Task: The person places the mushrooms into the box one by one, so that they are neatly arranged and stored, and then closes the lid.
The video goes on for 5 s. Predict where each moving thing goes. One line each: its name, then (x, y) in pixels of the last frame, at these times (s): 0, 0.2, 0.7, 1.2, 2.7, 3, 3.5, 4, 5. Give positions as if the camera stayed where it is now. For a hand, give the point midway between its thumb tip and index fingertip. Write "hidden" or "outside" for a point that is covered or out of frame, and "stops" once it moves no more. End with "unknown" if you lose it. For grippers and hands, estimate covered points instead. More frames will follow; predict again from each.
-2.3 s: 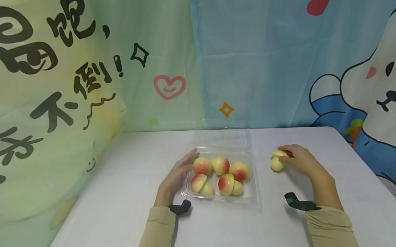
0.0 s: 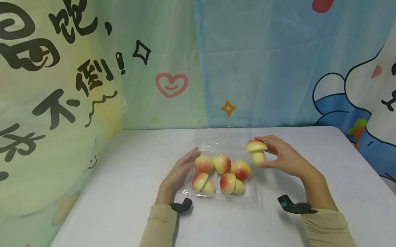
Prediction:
yellow toy mushroom with red-tinted cap: (257, 151) (252, 156) (246, 174) (242, 179) (242, 183) stops
right hand: (259, 152) (255, 156) (251, 173) (247, 178) (249, 180) (249, 181) (247, 183) (248, 181) (246, 177)

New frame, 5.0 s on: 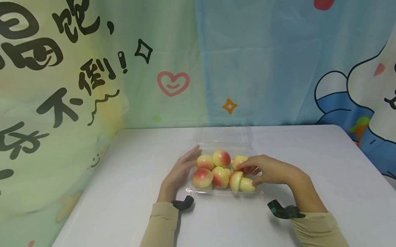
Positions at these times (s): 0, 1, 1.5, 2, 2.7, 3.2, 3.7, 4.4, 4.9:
left hand: (203, 153) (196, 149) (195, 148) (200, 157) (201, 160) stops
right hand: (247, 176) (254, 153) (256, 149) (257, 144) (256, 140) (253, 138) (253, 138) (255, 139) (256, 140)

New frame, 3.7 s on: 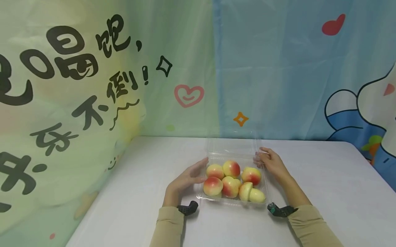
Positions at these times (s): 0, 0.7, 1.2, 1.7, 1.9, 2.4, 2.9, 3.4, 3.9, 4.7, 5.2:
left hand: (212, 168) (211, 168) (211, 168) (211, 167) (211, 167) (210, 167) (209, 164) stops
right hand: (262, 149) (265, 150) (265, 151) (264, 147) (265, 148) (265, 149) (263, 153) (264, 159) (264, 157) (266, 162) (267, 163)

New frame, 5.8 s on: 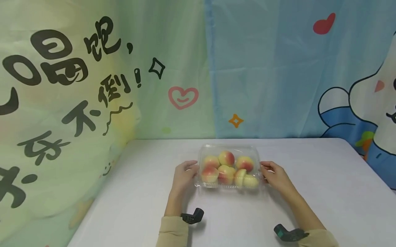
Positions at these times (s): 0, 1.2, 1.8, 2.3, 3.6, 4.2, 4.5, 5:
yellow toy mushroom with red-tinted cap: (246, 179) (245, 176) (244, 173) (244, 169) stops
clear plastic clamshell box: (229, 169) (228, 165) (228, 162) stops
right hand: (263, 164) (262, 171) (261, 172) (261, 172) (263, 171) stops

